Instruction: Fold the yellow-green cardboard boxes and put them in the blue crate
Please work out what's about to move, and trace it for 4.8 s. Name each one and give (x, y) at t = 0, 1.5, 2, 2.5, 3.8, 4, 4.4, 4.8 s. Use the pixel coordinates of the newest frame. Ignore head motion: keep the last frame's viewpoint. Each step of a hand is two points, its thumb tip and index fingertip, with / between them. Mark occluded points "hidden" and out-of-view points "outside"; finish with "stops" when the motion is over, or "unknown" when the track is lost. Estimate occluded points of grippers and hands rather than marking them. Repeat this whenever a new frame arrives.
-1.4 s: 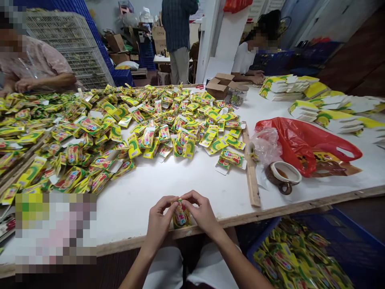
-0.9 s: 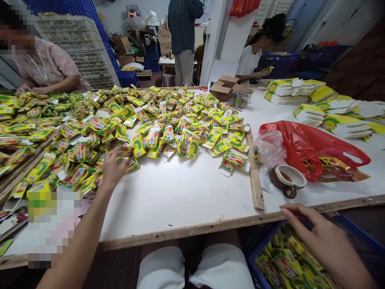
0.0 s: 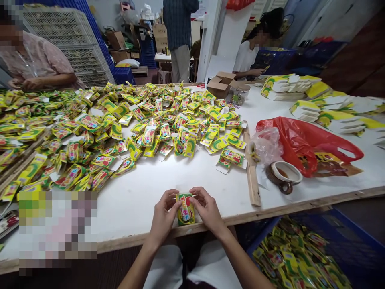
yellow-green cardboard box: (189, 148) (189, 148) (191, 146) (194, 194) (183, 210) (184, 210) (190, 210) hidden
yellow-green cardboard box: (180, 143) (180, 143) (180, 143) (180, 143) (180, 143) (180, 143) (180, 143) (189, 147)
left hand: (182, 201)/(180, 195) (179, 198)/(180, 194) (189, 155)/(184, 144) (199, 213)/(203, 202) (179, 196)/(180, 195) (179, 193)/(179, 195) (183, 196)/(186, 195) (191, 155)/(183, 146)
right hand: (190, 198)/(190, 193) (204, 197)/(201, 199) (250, 208)/(247, 206) (201, 190)/(206, 184) (184, 194)/(182, 194) (184, 192)/(182, 193) (197, 199)/(195, 200) (255, 208)/(252, 207)

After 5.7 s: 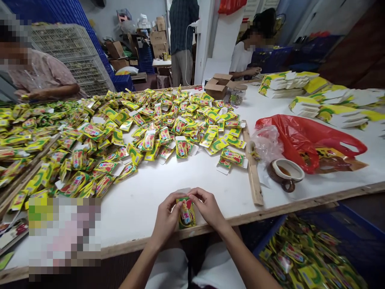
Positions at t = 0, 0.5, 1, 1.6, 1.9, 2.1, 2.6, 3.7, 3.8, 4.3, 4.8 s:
yellow-green cardboard box: (153, 151) (153, 151) (153, 151) (152, 154) (187, 197) (185, 204) (187, 212) (188, 213) (190, 213) hidden hidden
yellow-green cardboard box: (149, 140) (149, 140) (149, 140) (149, 140) (149, 140) (149, 140) (149, 140) (149, 140) (149, 140) (145, 151) (185, 208)
left hand: (183, 203)/(186, 197) (182, 201)/(184, 198) (180, 204)/(184, 201) (153, 163)/(147, 154) (184, 205)/(174, 191) (183, 205)/(177, 191) (182, 202)/(183, 194) (186, 206)/(188, 202) (186, 204)/(187, 196) (150, 155)/(150, 151) (183, 204)/(179, 196)
right hand: (191, 196)/(188, 196) (186, 198)/(184, 199) (187, 200)/(185, 202) (251, 212)/(248, 211) (194, 197)/(195, 188) (191, 201)/(191, 189) (191, 196)/(189, 191) (190, 202)/(186, 201) (195, 199)/(191, 199) (259, 212)/(255, 209) (194, 206)/(193, 198)

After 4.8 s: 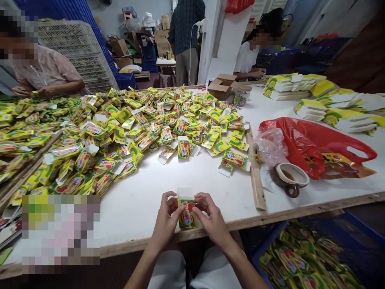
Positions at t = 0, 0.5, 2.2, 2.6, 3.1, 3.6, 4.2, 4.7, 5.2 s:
yellow-green cardboard box: (136, 153) (136, 153) hidden (136, 154) (187, 204) (187, 215) (186, 216) (186, 215) (251, 220)
right hand: (195, 208)/(194, 199) (188, 198)/(186, 194) (237, 213)/(233, 212) (203, 211)/(199, 213) (194, 201)/(197, 190) (193, 198)/(190, 200) (188, 197)/(185, 198) (187, 196)/(186, 199) (248, 202)/(244, 202)

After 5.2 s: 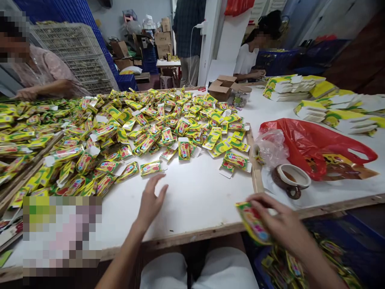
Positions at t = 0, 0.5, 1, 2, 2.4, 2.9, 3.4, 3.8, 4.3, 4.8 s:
yellow-green cardboard box: (152, 168) (185, 197) (192, 214) (193, 216) hidden hidden hidden hidden hidden hidden
yellow-green cardboard box: (128, 171) (128, 171) (128, 171) (128, 171) (129, 170) (189, 207) (189, 205) (191, 217) stops
left hand: (167, 185)/(166, 175) (188, 199)/(177, 182) (187, 204)/(188, 202) (189, 206)/(193, 203) (150, 181)/(145, 171) (184, 211)/(183, 198) (186, 210)/(180, 192) (186, 208)/(186, 202) (187, 205)/(188, 202) (184, 205)/(188, 204)
right hand: (250, 204)/(246, 204) (201, 205)/(202, 201) (197, 200)/(194, 202) (194, 202)/(192, 204) (294, 225)/(290, 219) (194, 202)/(194, 189) (196, 202)/(195, 192) (193, 202)/(189, 203) stops

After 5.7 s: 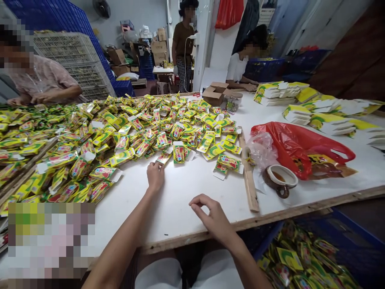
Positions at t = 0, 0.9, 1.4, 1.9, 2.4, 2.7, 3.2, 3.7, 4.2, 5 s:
yellow-green cardboard box: (162, 160) (178, 216) (176, 219) (177, 220) (177, 220) (178, 219) (179, 220) hidden hidden hidden
yellow-green cardboard box: (179, 153) (179, 153) (179, 153) (179, 153) (179, 153) (179, 153) (179, 153) (180, 157) (186, 211) (187, 215)
left hand: (164, 167)/(165, 166) (171, 207)/(169, 203) (169, 207)/(168, 202) (174, 207)/(175, 204) (174, 211)/(175, 207) (175, 211)/(174, 201) (177, 211)/(175, 202) (184, 159)/(174, 151) (184, 211)/(184, 204) (183, 202)/(184, 200)
right hand: (195, 204)/(192, 208) (188, 202)/(188, 199) (181, 204)/(178, 201) (179, 205)/(178, 204) (180, 206)/(179, 207) (181, 206)/(180, 206) (183, 209)/(180, 207) (243, 216)/(240, 214) (188, 206)/(186, 196) (188, 199)/(186, 200)

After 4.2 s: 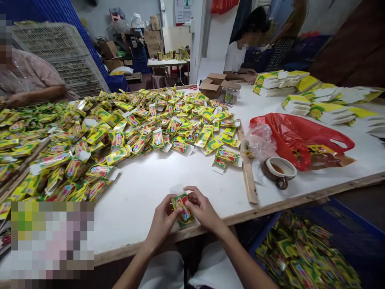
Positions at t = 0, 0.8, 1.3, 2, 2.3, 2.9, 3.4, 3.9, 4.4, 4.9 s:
yellow-green cardboard box: (183, 209) (184, 213) (246, 218) hidden hidden hidden hidden hidden hidden hidden
yellow-green cardboard box: (100, 172) (100, 172) (100, 172) (179, 202) (183, 205) (187, 213) (187, 214) hidden hidden hidden
yellow-green cardboard box: (181, 147) (181, 147) (181, 147) (181, 147) (181, 147) (181, 147) (181, 147) (181, 147) (177, 150) (184, 212)
left hand: (182, 207)/(182, 200) (181, 198)/(182, 196) (140, 184)/(132, 173) (174, 196)/(174, 195) (178, 200)/(175, 191) (182, 201)/(183, 197) (182, 200)/(184, 199) (177, 204)/(178, 202) (172, 202)/(170, 197) (180, 203)/(183, 200)
right hand: (186, 202)/(184, 192) (185, 195)/(184, 196) (240, 202)/(238, 204) (175, 208)/(176, 191) (186, 201)/(188, 189) (187, 198)/(184, 198) (187, 196)/(186, 199) (233, 185)/(233, 186) (184, 155)/(183, 156) (187, 198)/(184, 197)

